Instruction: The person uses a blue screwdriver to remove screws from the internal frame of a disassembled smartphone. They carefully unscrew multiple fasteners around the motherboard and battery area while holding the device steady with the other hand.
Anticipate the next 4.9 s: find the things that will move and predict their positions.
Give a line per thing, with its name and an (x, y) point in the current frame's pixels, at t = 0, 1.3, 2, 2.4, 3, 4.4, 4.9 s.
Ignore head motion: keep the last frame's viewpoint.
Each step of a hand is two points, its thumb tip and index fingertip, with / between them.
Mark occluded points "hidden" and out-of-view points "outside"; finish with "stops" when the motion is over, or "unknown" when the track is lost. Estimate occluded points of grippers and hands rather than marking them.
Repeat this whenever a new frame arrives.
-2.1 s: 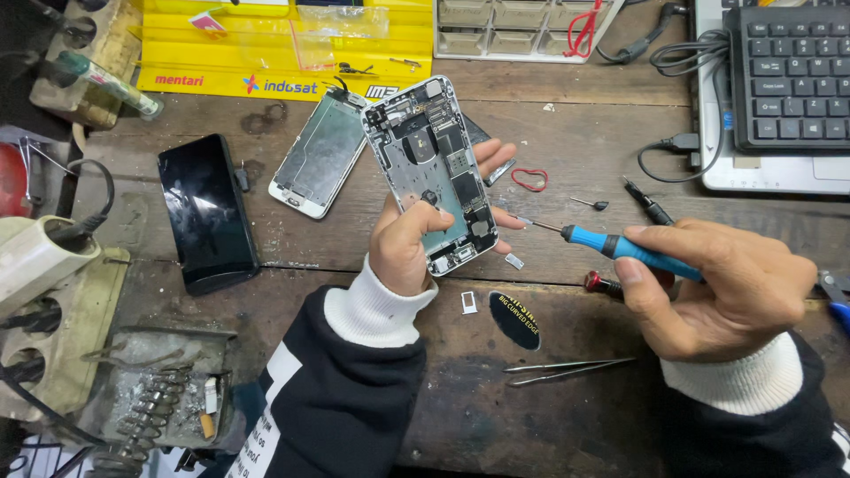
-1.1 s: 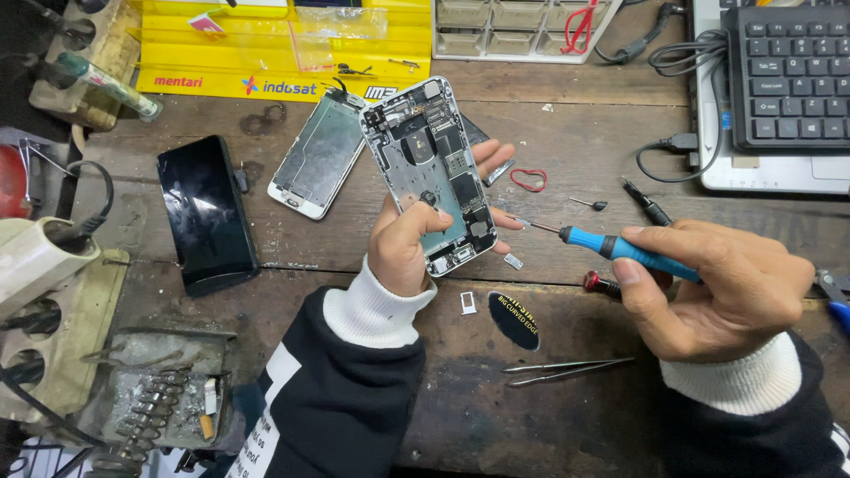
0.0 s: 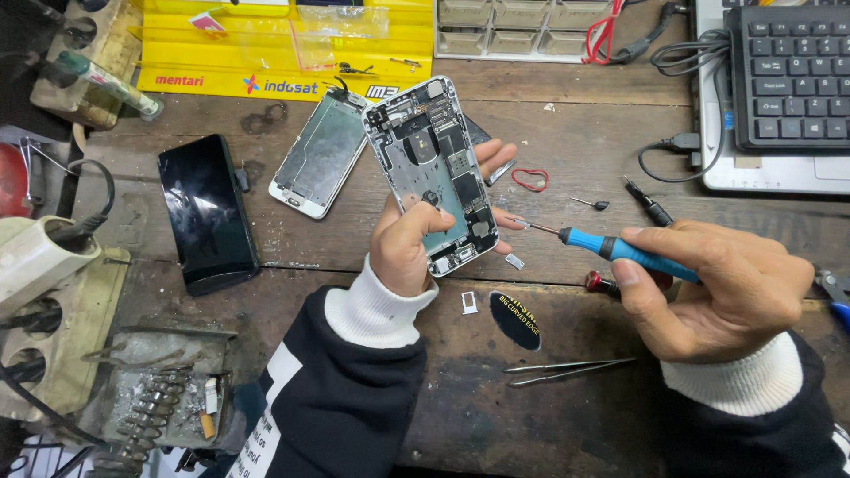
blue screwdriver: (612, 248) (614, 247) (613, 248) (612, 249) (613, 248) (565, 277) (555, 266)
left hand: (449, 225)/(494, 148) (448, 224)/(493, 148) (443, 218)/(493, 147) (437, 213)/(494, 146) (431, 205)/(495, 148) (439, 204)/(490, 150) (444, 210)/(481, 150)
right hand: (627, 250)/(642, 232) (626, 251)/(641, 227) (626, 250)/(641, 229) (626, 251)/(640, 233) (622, 250)/(640, 229) (572, 282)/(575, 265) (572, 278)/(554, 268)

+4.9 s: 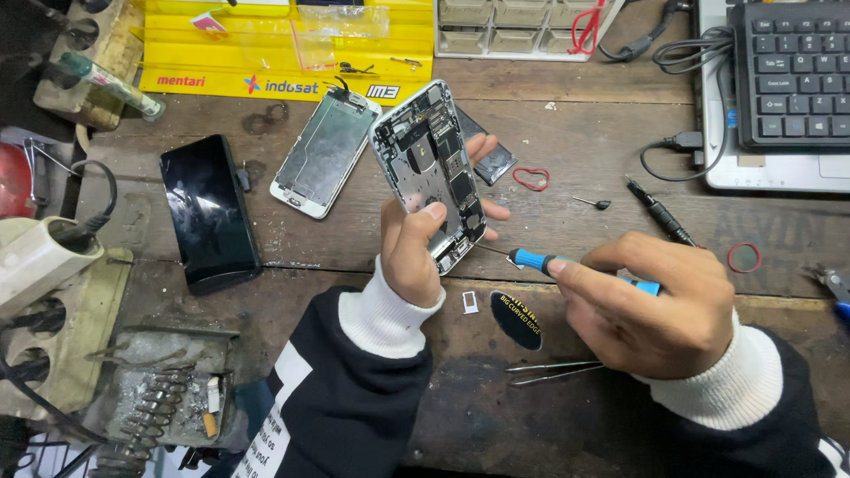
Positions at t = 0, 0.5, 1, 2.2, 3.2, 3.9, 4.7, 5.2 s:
blue screwdriver: (558, 267) (556, 268) (574, 276) (570, 278) (566, 276) (570, 276) (572, 276) (646, 237)
right hand: (575, 279)/(557, 269) (561, 279)/(558, 256) (578, 283)/(584, 268) (573, 287)/(578, 269) (570, 286)/(572, 265) (575, 286)/(578, 266) (574, 285)/(581, 265) (655, 228)/(675, 215)

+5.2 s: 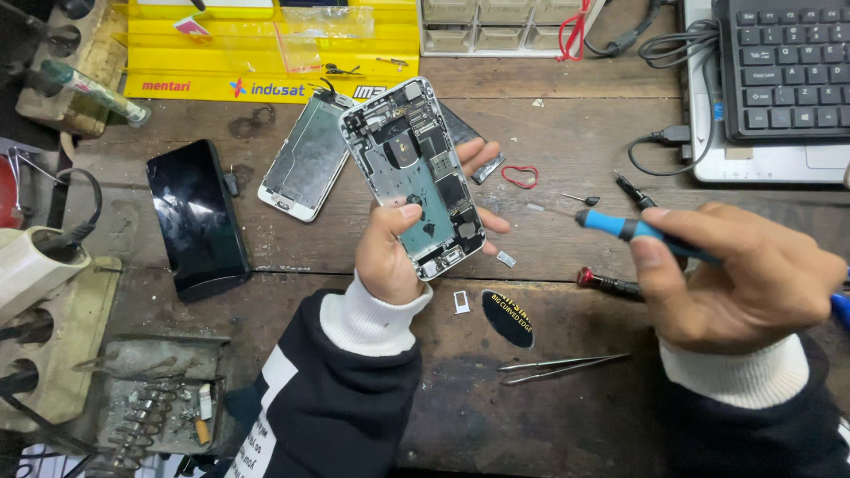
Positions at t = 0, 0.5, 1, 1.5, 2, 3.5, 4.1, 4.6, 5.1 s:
opened smartphone chassis: (413, 177) (455, 206) (455, 206) (456, 213) (457, 212) (413, 177) stops
blue screwdriver: (634, 231) (658, 202) (648, 204) (642, 206) (644, 205) (620, 196) stops
left hand: (421, 215)/(474, 146) (445, 217)/(510, 208) (447, 222)/(506, 204) (452, 224)/(504, 220) (452, 223)/(505, 217) (478, 228)/(474, 150) (478, 234)/(473, 161) (478, 232)/(473, 161) (494, 238)/(473, 160)
right hand: (642, 221)/(661, 208) (674, 196)/(684, 181) (662, 197)/(673, 181) (655, 198)/(666, 184) (655, 198)/(666, 184) (639, 195)/(656, 160) stops

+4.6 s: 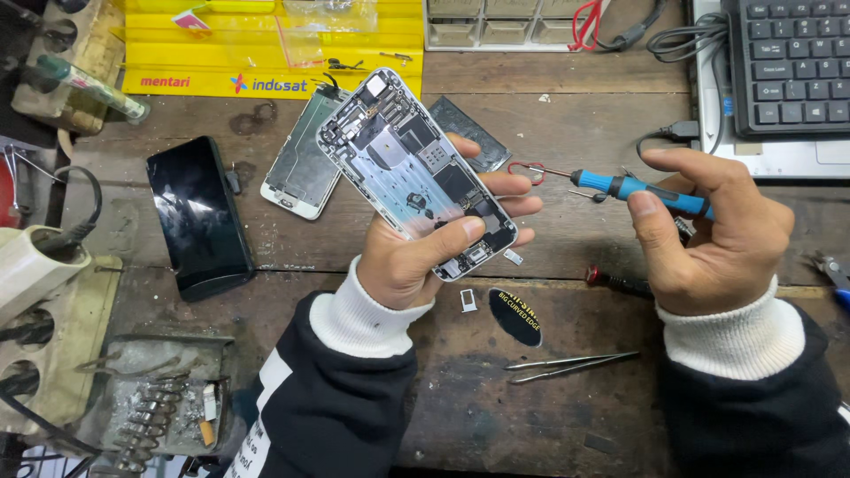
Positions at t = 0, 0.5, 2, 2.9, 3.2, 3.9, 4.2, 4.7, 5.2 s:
opened smartphone chassis: (417, 174) (418, 175) (422, 172) (384, 159) (395, 164) (409, 169) (418, 173) (446, 187) (453, 191)
blue screwdriver: (623, 189) (624, 188) (621, 188) (618, 169) (609, 179) (598, 175) stops
small metal shield plate: (513, 258) (513, 258) (513, 258) (513, 258) (513, 258) (507, 257) (533, 240) (586, 205) (574, 211)
left hand: (480, 225)/(475, 153) (496, 232)/(475, 153) (449, 238)/(483, 146) (433, 189)/(435, 128) (430, 188)/(453, 136) (408, 179)/(470, 146) (411, 178)/(480, 150) (437, 188)/(507, 156) (445, 221)/(506, 151)
right hand: (641, 186)/(658, 153) (639, 189)/(658, 154) (638, 186)/(653, 158) (633, 174)/(636, 159) (619, 193)/(635, 178) (515, 259)/(520, 251) (520, 262)/(528, 256) (611, 205)/(608, 205) (594, 208)/(588, 206)

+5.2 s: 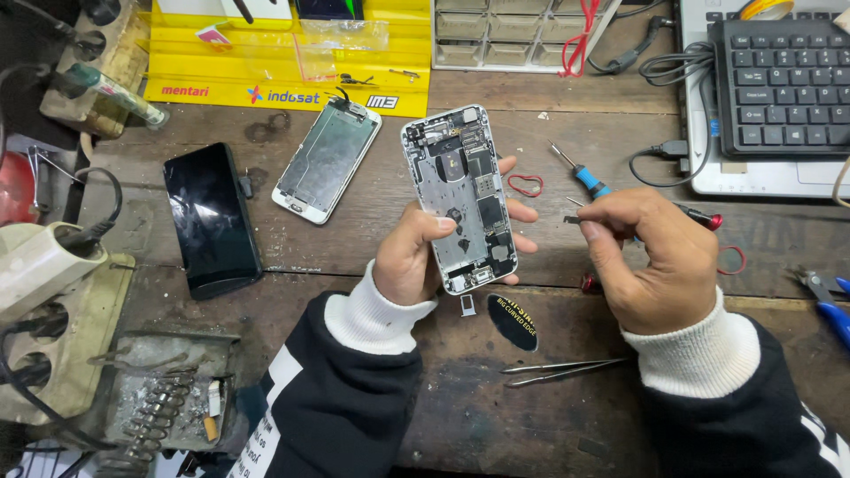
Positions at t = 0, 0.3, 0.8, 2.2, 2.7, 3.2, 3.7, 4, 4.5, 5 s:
opened smartphone chassis: (460, 199) (394, 166) (430, 177) (469, 197) (494, 207) (510, 214) (513, 219) (513, 218) (509, 219) (502, 215)
small metal shield plate: (572, 219) (535, 263) (531, 264) (541, 255) (541, 241) hidden hidden hidden hidden hidden
left hand: (452, 226)/(510, 163) (384, 184)/(429, 133) (438, 193)/(474, 162) (486, 236)/(499, 185) (510, 241)/(528, 185) (529, 251)/(541, 196) (536, 259)/(547, 206) (535, 257)/(543, 203) (538, 253)/(547, 207) (532, 249)/(542, 202)
right hand: (591, 219)/(586, 217) (549, 257)/(545, 255) (548, 262)/(542, 258) (555, 252)/(547, 247) (553, 247)/(550, 242) (555, 245)/(557, 247) (558, 248)/(561, 255) (554, 252)/(555, 253) (562, 245)/(569, 236) (550, 252)/(569, 218)

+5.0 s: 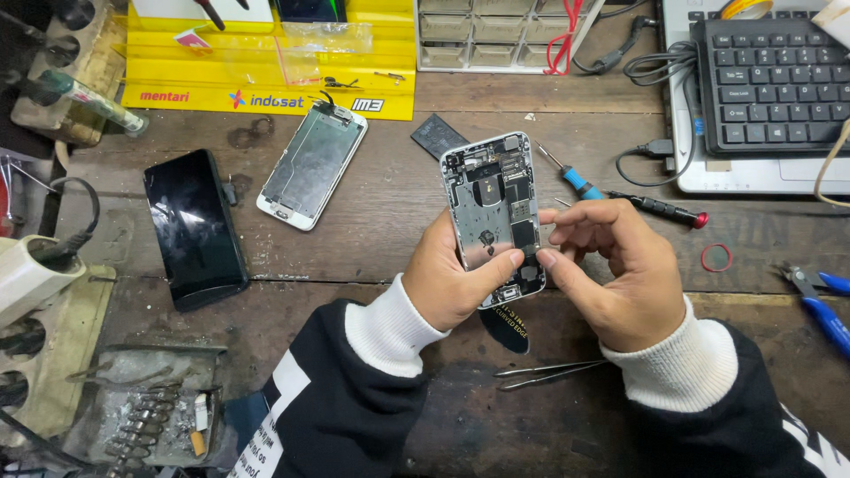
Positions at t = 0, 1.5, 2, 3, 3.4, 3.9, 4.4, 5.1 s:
opened smartphone chassis: (493, 219) (496, 223) (497, 225) (494, 223) (489, 220) (492, 222) (494, 223) (399, 173)
left hand: (523, 252)/(532, 205) (522, 258)/(532, 209) (513, 257)/(540, 213) (525, 260)/(526, 212) (522, 255)/(533, 209) (526, 258)/(540, 217) (529, 259)/(539, 218) (448, 197)/(435, 159)
right hand: (541, 255)/(559, 221) (546, 261)/(556, 234) (539, 261)/(555, 238) (545, 258)/(554, 241) (545, 257)/(564, 225) (535, 260)/(566, 225) (535, 260)/(568, 229) (578, 215)/(601, 195)

